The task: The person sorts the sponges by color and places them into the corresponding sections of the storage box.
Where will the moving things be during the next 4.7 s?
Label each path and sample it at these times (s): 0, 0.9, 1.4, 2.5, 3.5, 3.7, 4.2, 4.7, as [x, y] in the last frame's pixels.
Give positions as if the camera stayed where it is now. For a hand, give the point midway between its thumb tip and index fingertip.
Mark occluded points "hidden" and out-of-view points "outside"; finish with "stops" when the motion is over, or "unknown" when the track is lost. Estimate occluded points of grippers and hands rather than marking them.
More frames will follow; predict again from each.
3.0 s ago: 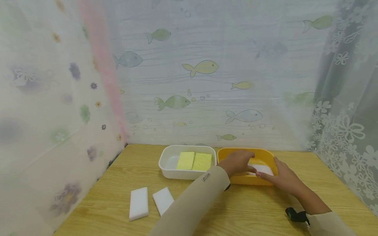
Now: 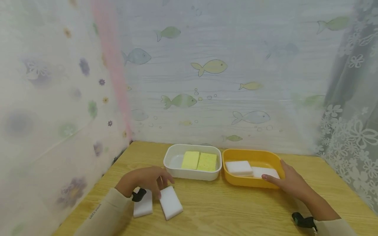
white rectangular sponge: [171, 202] [181, 206] [187, 201] [212, 177] [239, 163] [243, 162] [251, 163] [260, 162]
left hand: [165, 191] [171, 196] [175, 193] [199, 176] [225, 164] [230, 164] [239, 164] [247, 166]

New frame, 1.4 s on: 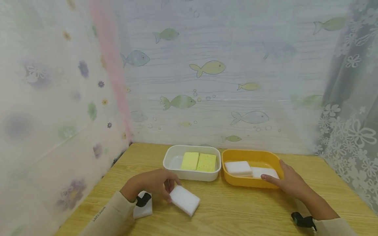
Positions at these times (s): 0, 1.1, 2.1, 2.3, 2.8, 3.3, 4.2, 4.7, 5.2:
white rectangular sponge: [185, 200] [210, 176] [237, 163] [242, 162] [250, 163] [259, 162] [267, 166] [266, 167] [266, 169]
left hand: [174, 194] [198, 176] [224, 165] [229, 164] [238, 165] [246, 166] [255, 169] stops

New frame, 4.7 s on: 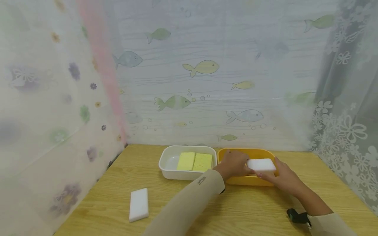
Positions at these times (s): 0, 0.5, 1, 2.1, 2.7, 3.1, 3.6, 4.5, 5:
left hand: [249, 170] [249, 170] [248, 171] [235, 167] [210, 170] [189, 175] [165, 175] [141, 196] [146, 194]

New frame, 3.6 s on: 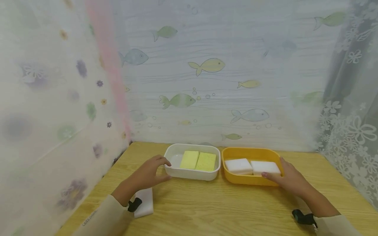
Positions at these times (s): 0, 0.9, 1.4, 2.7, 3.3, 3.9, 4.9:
white rectangular sponge: [144, 203] [143, 202] [150, 201] [187, 172] [207, 163] [226, 159] [253, 159]
left hand: [170, 173] [146, 193] [151, 191] [180, 167] [198, 159] [216, 154] [239, 156]

